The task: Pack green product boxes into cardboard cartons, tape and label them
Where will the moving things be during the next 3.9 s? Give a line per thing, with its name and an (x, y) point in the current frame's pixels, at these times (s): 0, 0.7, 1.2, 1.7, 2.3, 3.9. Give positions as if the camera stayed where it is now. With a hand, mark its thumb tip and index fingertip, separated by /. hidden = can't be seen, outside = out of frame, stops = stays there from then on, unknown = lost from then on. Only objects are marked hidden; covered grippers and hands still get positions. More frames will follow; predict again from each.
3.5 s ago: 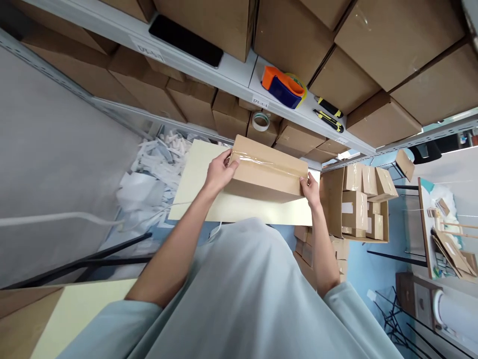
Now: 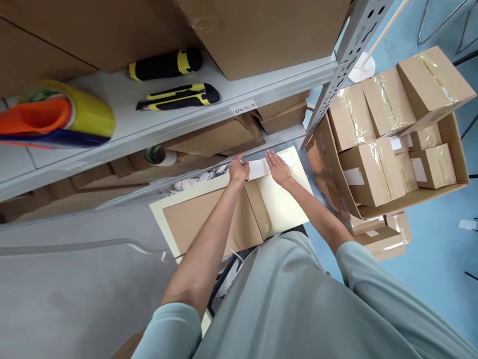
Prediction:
white label with yellow corner: hidden hidden (250, 190) (222, 281) outside outside
right hand: (274, 166)/(264, 154) (272, 165)/(265, 155) (271, 167)/(266, 154) (236, 271)/(248, 259) outside outside

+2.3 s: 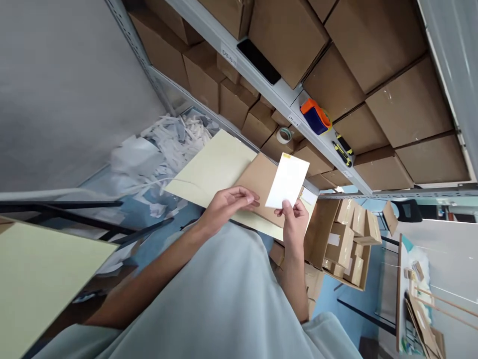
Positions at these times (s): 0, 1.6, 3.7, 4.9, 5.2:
white label with yellow corner: (288, 182) (224, 203) (252, 197) (246, 184) (236, 177)
left hand: (257, 196)/(252, 199) (220, 201)/(221, 207) unknown
right hand: (284, 200)/(282, 207) (224, 201)/(222, 205) (262, 201)/(260, 209) (235, 211)/(226, 210) (241, 208)/(236, 207)

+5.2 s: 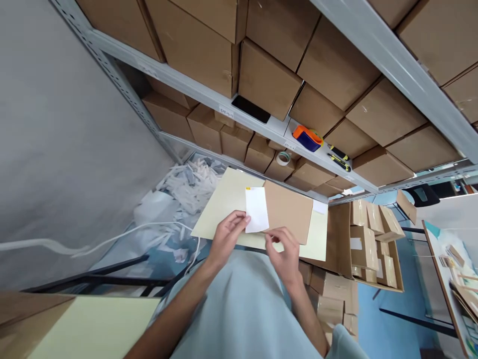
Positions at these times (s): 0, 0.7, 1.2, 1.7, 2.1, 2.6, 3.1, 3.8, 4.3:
white label with yellow corner: (257, 209) (282, 217) (266, 234) (303, 214) (298, 211) (286, 212) stops
left hand: (254, 217)/(249, 221) (271, 223)/(266, 226) (282, 217)/(277, 220) (288, 213)/(283, 217) (290, 213)/(283, 216) (277, 210)/(275, 213) (275, 210)/(273, 213) (275, 209)/(271, 208) (282, 216)/(282, 203)
right hand: (268, 234)/(264, 235) (291, 227)/(289, 229) (263, 254)/(262, 258) (305, 226)/(306, 228) (303, 219)/(301, 221) (290, 215)/(289, 218) (289, 214)/(286, 217) (288, 214)/(286, 217) (283, 215)/(284, 204)

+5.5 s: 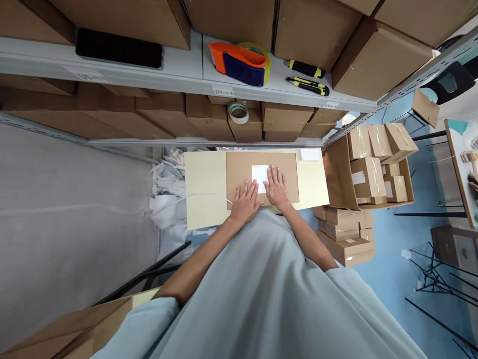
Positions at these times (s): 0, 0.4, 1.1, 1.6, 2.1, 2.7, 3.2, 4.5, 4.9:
taped brown cardboard carton: (262, 178) (262, 178) (262, 178) (262, 178) (260, 179) (261, 190) (255, 198) (353, 293) (367, 313)
white label with yellow corner: (260, 178) (260, 178) (260, 178) (260, 178) (258, 178) hidden hidden (403, 309) (417, 328)
left hand: (261, 200)/(259, 184) (247, 198)/(259, 187) (241, 223)/(254, 201) (225, 200)/(207, 196) (235, 198)/(237, 197) (223, 190)/(217, 182) (221, 194)/(217, 185) (373, 294)/(368, 269) (390, 308)/(385, 286)
right hand: (264, 182)/(268, 169) (263, 191)/(260, 181) (247, 201)/(243, 201) (293, 196)/(301, 190) (288, 199)/(291, 193) (295, 183)/(300, 175) (288, 190)/(289, 187) (398, 355)/(392, 340) outside

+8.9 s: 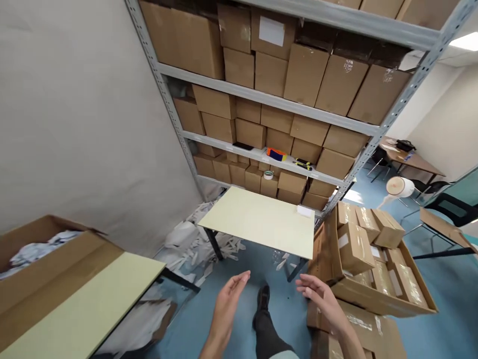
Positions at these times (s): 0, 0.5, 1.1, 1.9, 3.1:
left hand: (248, 274)/(250, 274) (244, 201)/(243, 215) (238, 190)/(241, 192) (219, 193)/(209, 198) (222, 203)/(215, 196)
right hand: (307, 288)/(299, 278) (284, 201)/(278, 203) (266, 177)/(264, 179) (230, 150)/(234, 153) (235, 148)/(238, 147)

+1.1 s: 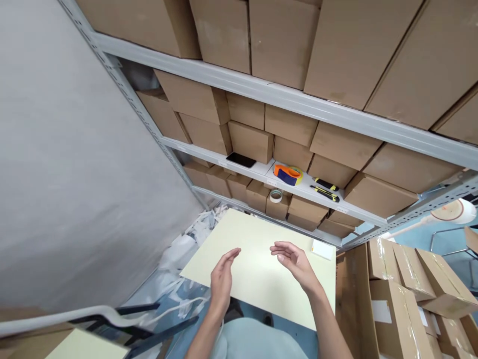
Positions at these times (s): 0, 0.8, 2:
left hand: (232, 255)/(238, 250) (214, 226)/(202, 231) (219, 235)/(210, 226)
right hand: (278, 256)/(274, 246) (221, 184)/(229, 183) (234, 165)/(238, 162)

